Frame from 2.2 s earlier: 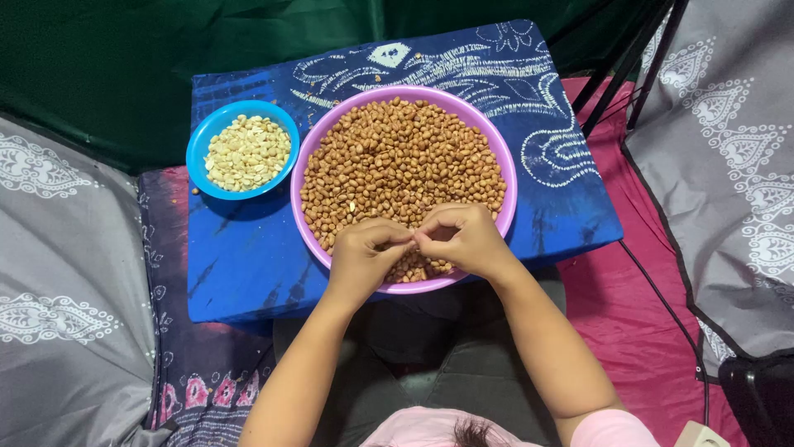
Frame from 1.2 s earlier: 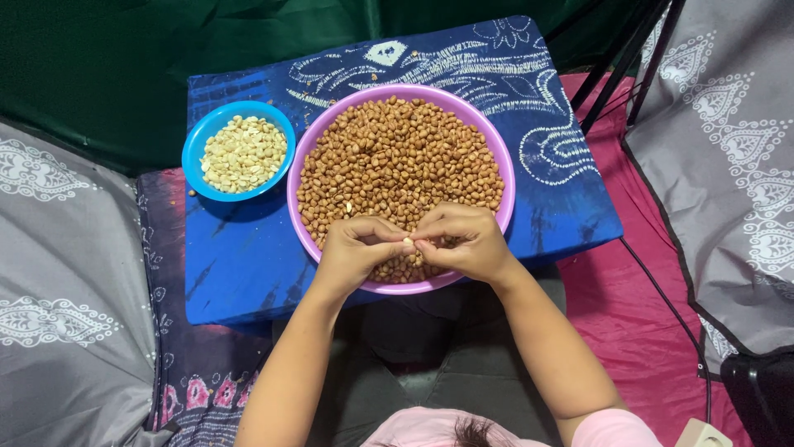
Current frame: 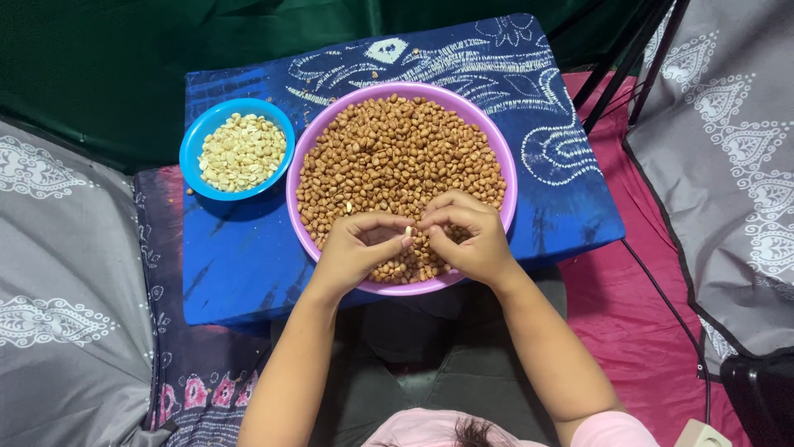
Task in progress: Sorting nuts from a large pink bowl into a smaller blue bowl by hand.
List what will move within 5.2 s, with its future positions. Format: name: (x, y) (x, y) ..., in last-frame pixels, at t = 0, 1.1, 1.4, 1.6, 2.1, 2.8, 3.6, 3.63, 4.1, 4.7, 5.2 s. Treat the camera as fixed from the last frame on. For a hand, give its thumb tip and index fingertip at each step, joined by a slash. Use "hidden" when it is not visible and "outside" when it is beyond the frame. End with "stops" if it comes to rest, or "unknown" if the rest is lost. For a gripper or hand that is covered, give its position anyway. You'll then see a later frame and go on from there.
right hand: (427, 225)/(421, 227) (418, 221)/(415, 224) (414, 226)/(416, 226) (414, 226)/(417, 229) (421, 225)/(425, 230) (415, 225)/(415, 225) stops

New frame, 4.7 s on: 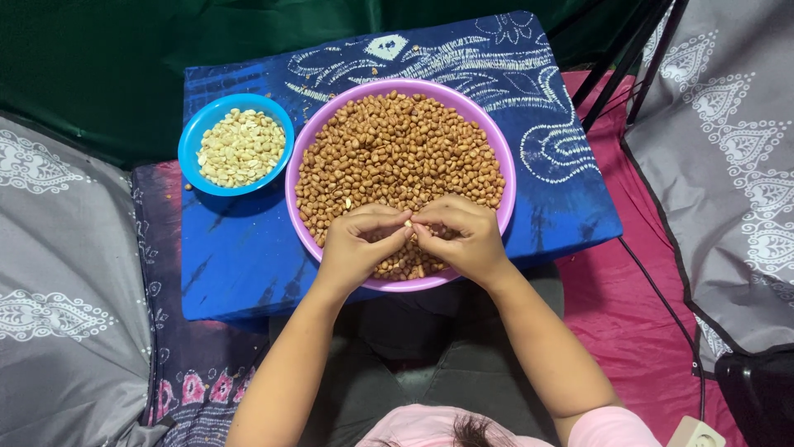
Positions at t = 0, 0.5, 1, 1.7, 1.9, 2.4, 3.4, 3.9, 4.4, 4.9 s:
left hand: (413, 234)/(410, 213) (419, 238)/(419, 223) (407, 231)/(413, 209) (408, 233)/(413, 223) (408, 232)/(415, 223) (409, 233)/(415, 225) (406, 252)/(413, 248) (410, 259)/(416, 250) (412, 263)/(419, 246) (412, 236)/(414, 230)
right hand: (411, 222)/(411, 221) (415, 224)/(417, 227) (420, 220)/(416, 217) (415, 224)/(415, 223) (417, 224)/(418, 226) (415, 226)/(418, 226) (439, 221)/(437, 223) (434, 258)/(431, 254) (433, 260)/(436, 252) (412, 233)/(408, 226)

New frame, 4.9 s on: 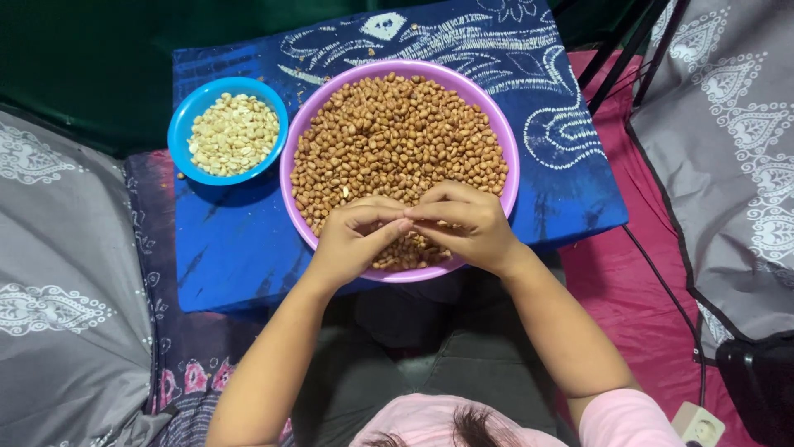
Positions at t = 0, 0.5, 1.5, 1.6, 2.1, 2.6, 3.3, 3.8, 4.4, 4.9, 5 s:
left hand: (411, 227)/(413, 220) (405, 223)/(402, 210) (404, 220)/(401, 218) (408, 222)/(404, 217) (400, 222)/(397, 207) (401, 219)/(402, 210) (403, 222)/(402, 215) stops
right hand: (411, 223)/(406, 216) (407, 215)/(405, 210) (408, 214)/(410, 219) (410, 215)/(412, 220) (422, 211)/(414, 216) (403, 227)/(410, 221) (424, 208)/(425, 209) (409, 216)/(407, 210) stops

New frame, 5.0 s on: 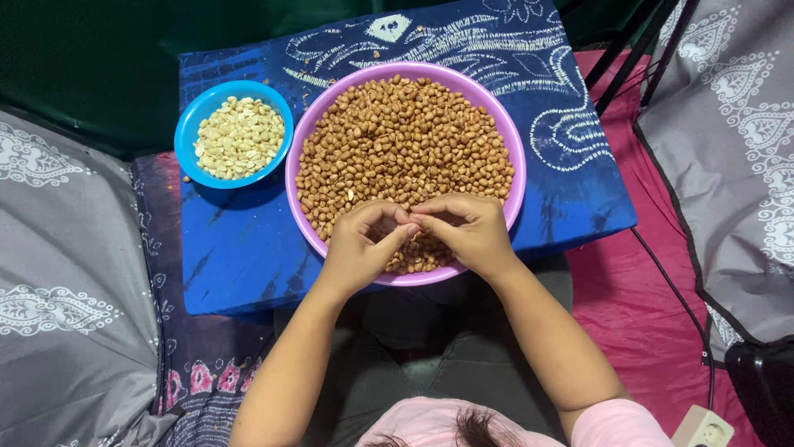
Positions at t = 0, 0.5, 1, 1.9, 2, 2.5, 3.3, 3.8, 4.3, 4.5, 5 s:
pale partly peeled peanut: (413, 221) (409, 221) (411, 222) (411, 220) (409, 220) (411, 219) (420, 224) (371, 176) (377, 179) hidden hidden
left hand: (417, 227)/(411, 223) (406, 223)/(406, 223) (415, 231)/(410, 218) (414, 230)/(410, 221) (411, 229)/(410, 226) (404, 215)/(408, 216) (415, 226)/(415, 230) (373, 187)/(368, 169) (376, 183)/(376, 175) (365, 183)/(368, 178) (391, 234)/(390, 213)
right hand: (416, 219)/(415, 210) (416, 219)/(414, 208) (414, 216)/(410, 210) (414, 216)/(413, 207) (413, 219)/(412, 212) (414, 215)/(413, 208) (421, 231)/(418, 224) (373, 183)/(368, 180) (379, 185)/(374, 186) (381, 180)/(377, 175) (465, 206)/(461, 172)

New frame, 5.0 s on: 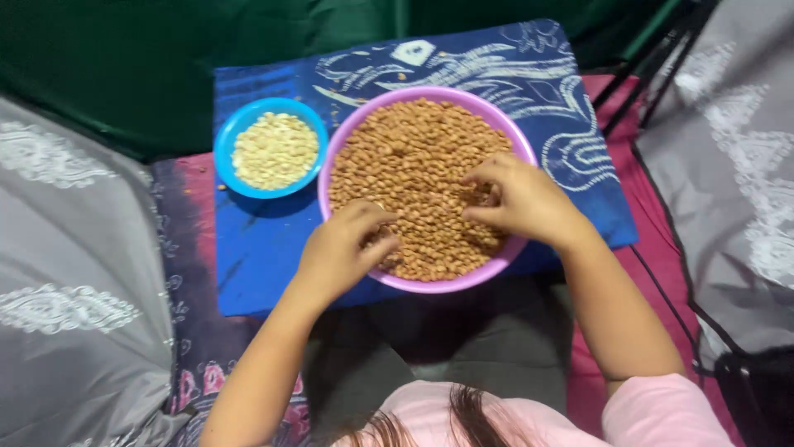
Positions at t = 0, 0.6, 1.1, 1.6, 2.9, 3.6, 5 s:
left hand: (396, 241)/(396, 221) (401, 206)/(403, 196) (402, 280)/(402, 251) (398, 247)/(399, 238) (419, 292)/(433, 285) (426, 288)/(429, 266) (431, 243)/(434, 225)
right hand: (469, 215)/(466, 182) (420, 208)/(409, 186) (454, 273)/(441, 252) (447, 235)/(441, 225) (456, 281)/(434, 278) (445, 277)/(435, 256) (430, 234)/(429, 197)

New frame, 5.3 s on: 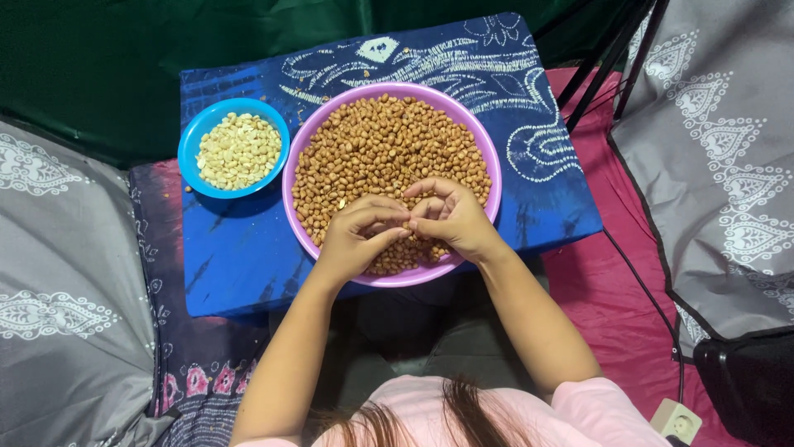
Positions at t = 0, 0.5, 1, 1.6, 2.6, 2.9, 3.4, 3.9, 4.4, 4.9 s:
left hand: (406, 230)/(407, 212) (403, 230)/(404, 211) (409, 227)/(411, 216) (410, 229)/(409, 217) (409, 233)/(410, 221) (406, 224)/(407, 213) (403, 219)/(404, 210) (421, 245)/(423, 225) (424, 238)/(423, 221) (418, 228)/(418, 220)
right hand: (407, 227)/(406, 192) (408, 225)/(409, 195) (413, 221)/(423, 197) (413, 226)/(417, 195) (409, 228)/(430, 216) (407, 221)/(425, 213) (416, 212)/(427, 205) (458, 219)/(449, 220) (445, 237)/(445, 222) (430, 227)/(422, 213)

